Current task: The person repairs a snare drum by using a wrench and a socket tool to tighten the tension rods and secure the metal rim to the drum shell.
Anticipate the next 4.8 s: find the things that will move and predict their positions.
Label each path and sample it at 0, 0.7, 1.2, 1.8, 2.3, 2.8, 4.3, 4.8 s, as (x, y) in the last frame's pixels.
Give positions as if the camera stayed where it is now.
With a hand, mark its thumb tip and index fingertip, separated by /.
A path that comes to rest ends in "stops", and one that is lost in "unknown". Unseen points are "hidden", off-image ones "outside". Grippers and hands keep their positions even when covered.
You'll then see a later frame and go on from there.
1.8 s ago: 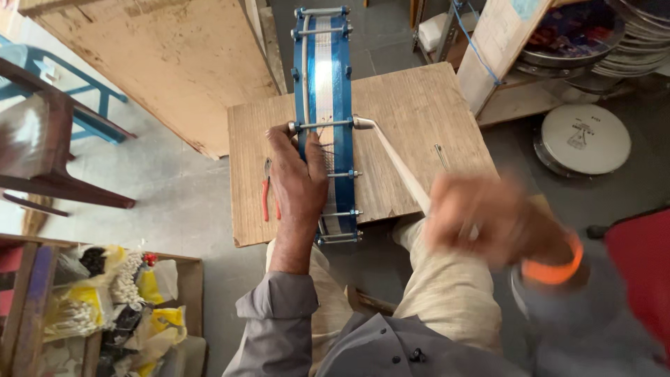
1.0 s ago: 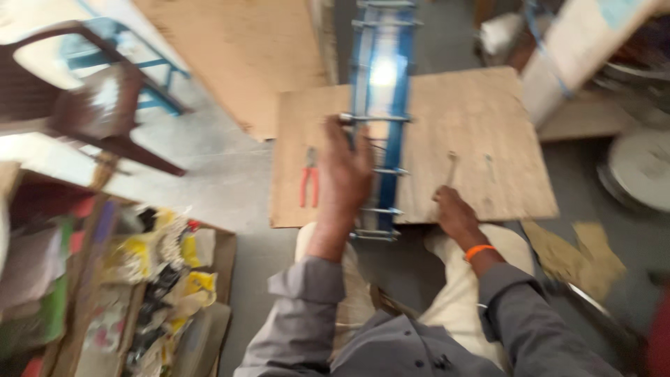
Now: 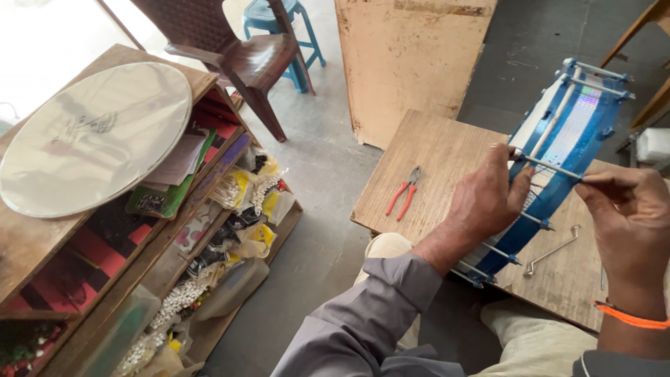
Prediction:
steel socket wrench: (512, 153) (516, 153) (519, 156) (513, 155) (513, 155) (514, 154) (481, 190) (459, 210)
steel tension rod: (550, 167) (555, 171) (560, 172) (559, 170) (557, 168) (555, 168) (652, 213) outside
left hand: (529, 172)/(512, 152) (533, 174)/(518, 154) (534, 175)/(517, 156) (529, 174)/(512, 155) (530, 174)/(513, 154) (530, 173)/(512, 154) (504, 199)/(510, 193) (485, 227)/(465, 202)
right hand: (578, 182)/(590, 183) (611, 183)/(605, 181) (599, 183)/(607, 178) (597, 181)/(592, 183) (597, 182)/(596, 178) (591, 184)/(599, 181) (589, 250)/(576, 225) (611, 293)/(602, 290)

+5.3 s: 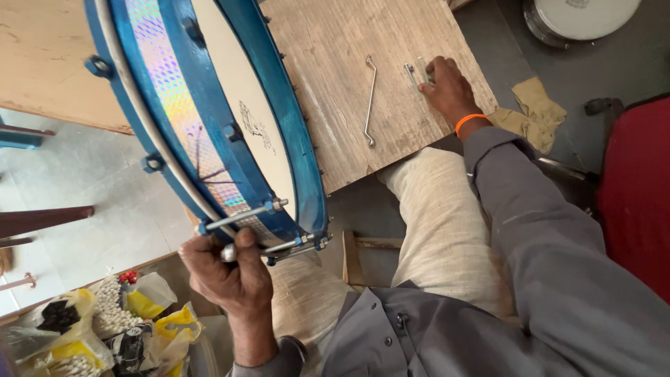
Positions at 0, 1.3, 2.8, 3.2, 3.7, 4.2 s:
blue snare drum: (215, 120) (212, 173) (221, 192) (217, 193) (217, 198) (215, 199)
long offset ring wrench: (371, 102) (373, 111) (314, 215) (295, 223) (304, 209) (299, 179)
steel socket wrench: (228, 252) (197, 246) (153, 217) (151, 215) (149, 219) (153, 224)
steel tension rod: (423, 70) (408, 98) stops
steel tension rod: (243, 216) (243, 216) (203, 197) (195, 197) (203, 189) (210, 188)
small steel nut: hidden (248, 168) (255, 167) (238, 175) (249, 161) (260, 156)
left hand: (248, 233)/(224, 243) (204, 225)/(192, 231) (136, 231)/(150, 222) (189, 222)/(153, 216) (189, 224)/(155, 217) (193, 229)/(165, 224)
right hand: (422, 87)/(432, 73) (376, 120)/(368, 110) (332, 222)/(329, 247) (314, 227)/(311, 255) (301, 255)/(306, 244) (289, 207)/(289, 199)

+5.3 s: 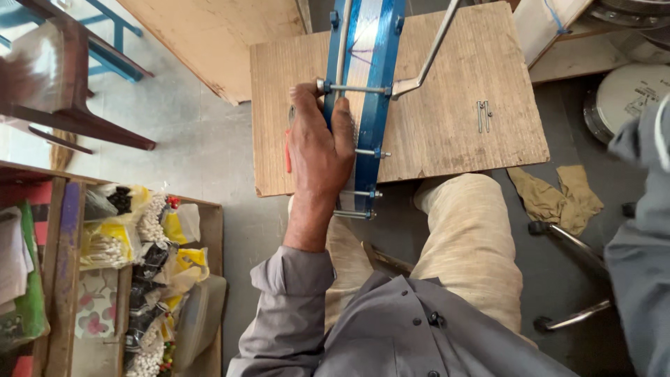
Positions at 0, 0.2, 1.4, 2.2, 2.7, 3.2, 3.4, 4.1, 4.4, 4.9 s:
blue snare drum: (361, 99) (356, 98) (359, 83) (363, 84) (354, 80) (358, 75) (360, 73) (361, 77) (357, 78) (353, 76)
long offset ring wrench: (434, 47) (462, 69) (424, 17) (416, 113) (416, 125) (417, 139) (413, 82) (411, 155) (417, 122) (417, 123)
steel socket wrench: (320, 86) (316, 88) (314, 89) (323, 90) (312, 81) (316, 76) (316, 84) (320, 78) (312, 80) (311, 76)
steel tension rod: (358, 89) (354, 90) (354, 91) (362, 94) (351, 78) (356, 78) (357, 87) (360, 78) (352, 81) (352, 75)
small steel nut: (395, 91) (392, 92) (391, 92) (401, 95) (399, 87) (396, 75) (396, 86) (399, 76) (394, 80) (390, 73)
left hand: (341, 103)/(321, 89) (338, 102)/(317, 85) (339, 105)/(318, 88) (343, 106)/(321, 90) (336, 99)/(313, 85) (341, 97)/(317, 83) (340, 100)/(317, 86) (341, 96)/(316, 82) (338, 96)/(313, 81) (336, 92)/(312, 75)
right hand: (469, 21)/(486, 29) (479, 102)/(500, 111) outside (418, 118)/(421, 121) unknown

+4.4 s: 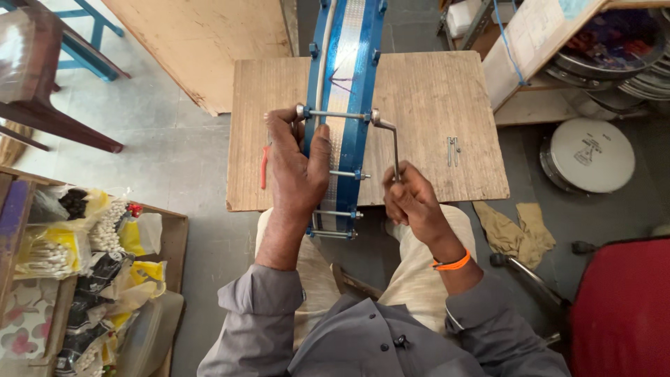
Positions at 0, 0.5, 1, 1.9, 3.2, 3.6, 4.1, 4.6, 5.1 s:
steel socket wrench: (299, 111) (299, 107) (307, 107) (299, 109) (310, 106) (312, 124) (324, 129) (294, 134) (296, 140)
steel tension rod: (337, 114) (337, 109) (344, 110) (347, 113) (362, 106) (357, 107) (359, 108) (337, 107) (340, 114)
small steel nut: (376, 117) (372, 111) (381, 112) (383, 117) (390, 112) (389, 111) hidden hidden hidden
left hand: (323, 127)/(301, 112) (321, 124)/(300, 107) (330, 125)/(308, 108) (306, 115)/(308, 112) (330, 109)/(321, 97) (336, 128)/(312, 103) (340, 128)/(320, 101) (322, 121)/(301, 102) (329, 126)/(303, 108)
right hand: (397, 188)/(389, 188) (404, 173)/(401, 161) (392, 104)/(388, 120) (380, 120)/(389, 112) (396, 107)/(400, 103) (389, 112)/(401, 109) (420, 105)/(427, 107) (475, 168)/(474, 163) (478, 164)/(475, 157)

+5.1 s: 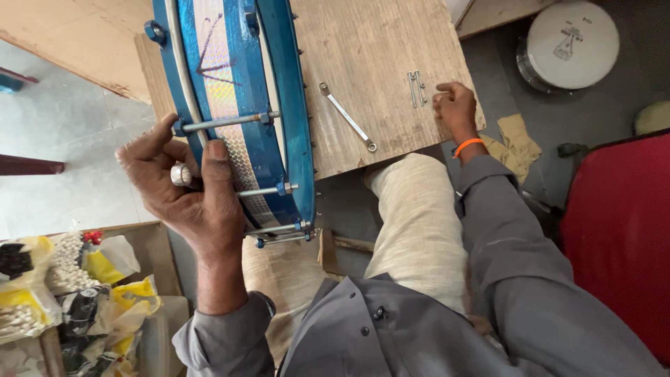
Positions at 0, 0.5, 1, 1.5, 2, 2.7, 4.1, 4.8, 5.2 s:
long offset ring wrench: (348, 117) (355, 111) (364, 75) (406, 78) (382, 71) (394, 102) (304, 91) (401, 122) (394, 125)
steel socket wrench: (181, 175) (191, 170) (201, 157) (194, 161) (200, 171) (183, 161) (166, 142) (195, 235) (215, 243)
steel tension rod: (228, 121) (233, 108) (240, 88) (236, 88) (238, 91) (223, 83) (264, 60) (292, 154) (328, 132)
left hand: (216, 144)/(177, 129) (219, 141)/(178, 122) (219, 133)/(178, 109) (217, 138)/(174, 112) (220, 141)/(175, 117) (210, 134)/(160, 107) (176, 115)/(185, 109) (211, 199)/(213, 195) (224, 201)/(219, 187)
right hand: (440, 95)/(435, 88) (369, 121)/(370, 112) (373, 110)/(353, 129) (378, 116)/(355, 132) (382, 117)/(356, 134) (388, 125)/(362, 145) (280, 145)/(286, 142) (333, 151)/(328, 146) (378, 163)/(371, 165)

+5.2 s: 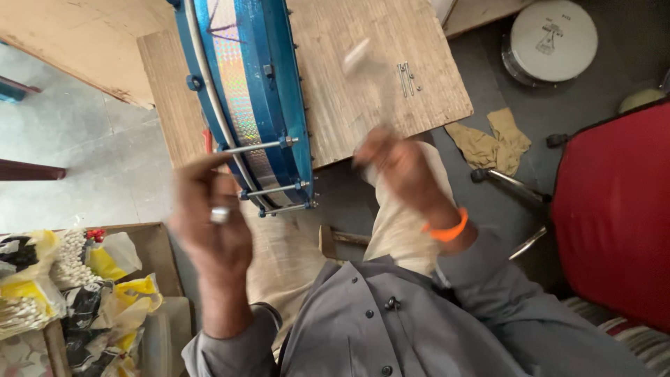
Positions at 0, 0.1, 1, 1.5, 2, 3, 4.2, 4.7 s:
blue snare drum: (249, 96) (249, 96) (247, 73) (242, 102) (242, 107) (234, 110) (264, 78) (262, 84)
long offset ring wrench: (385, 105) (428, 71) (459, 58) (370, 143) (318, 115) (315, 107) (325, 147) (324, 150)
steel socket wrench: (219, 215) (198, 202) (225, 174) (206, 137) (209, 129) (214, 164) (276, 255) (161, 132)
steel tension rod: (322, 129) (331, 124) (410, 74) stops
left hand: (227, 175)/(222, 162) (214, 166)/(201, 155) (239, 135)/(222, 152) (218, 103)/(190, 93) (215, 99)/(177, 66) (221, 127)/(174, 92) (269, 259)/(276, 262) (166, 149)/(158, 127)
right hand: (371, 147)/(365, 152) (410, 112)/(407, 119) (454, 80)/(443, 94) (387, 172)/(374, 188) (337, 151)/(327, 175) (302, 136)/(309, 138) (312, 195)/(307, 183) (311, 194)/(305, 183)

